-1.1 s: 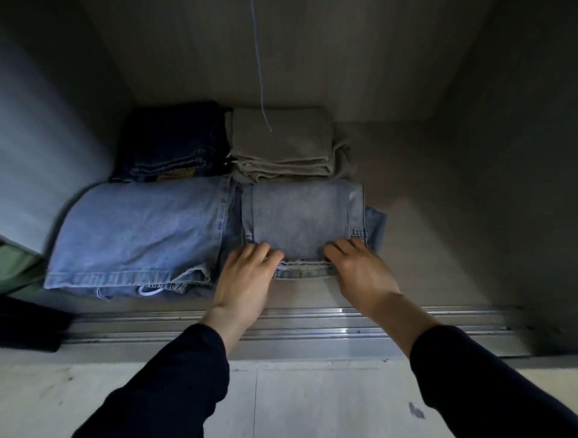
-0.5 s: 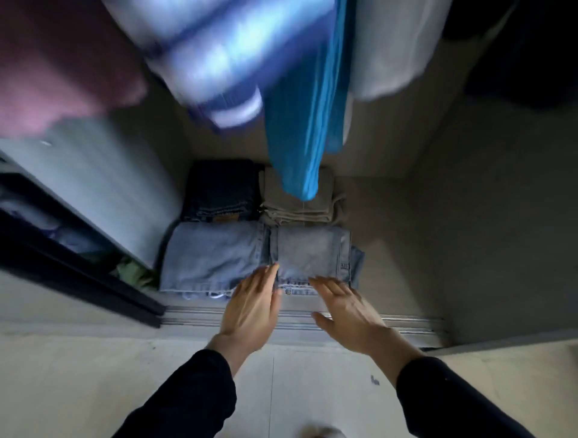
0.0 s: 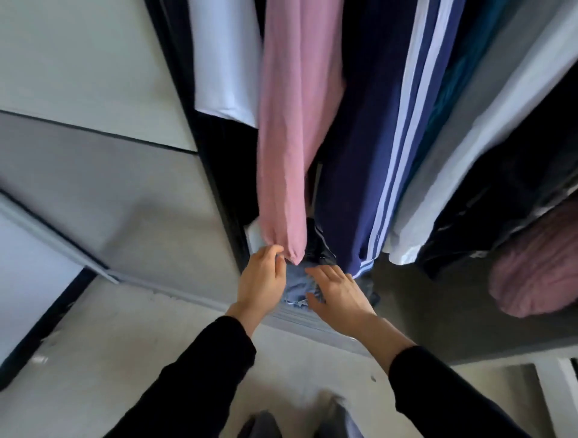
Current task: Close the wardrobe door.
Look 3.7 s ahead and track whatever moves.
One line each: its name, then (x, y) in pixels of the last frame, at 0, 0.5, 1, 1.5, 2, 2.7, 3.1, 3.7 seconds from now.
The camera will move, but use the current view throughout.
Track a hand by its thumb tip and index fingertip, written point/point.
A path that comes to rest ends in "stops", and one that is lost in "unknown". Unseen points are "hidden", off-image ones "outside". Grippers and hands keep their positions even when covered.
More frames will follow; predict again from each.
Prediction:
gray wood-grain sliding wardrobe door: (104, 126) (104, 126) outside outside outside outside outside outside
left hand: (277, 254)/(280, 250) (133, 107)/(142, 92) (150, 50)/(158, 30) (179, 59)/(188, 50) (319, 97)/(354, 57) outside outside outside
right hand: (309, 293)/(306, 268) (200, 115)/(190, 78) outside outside outside unknown

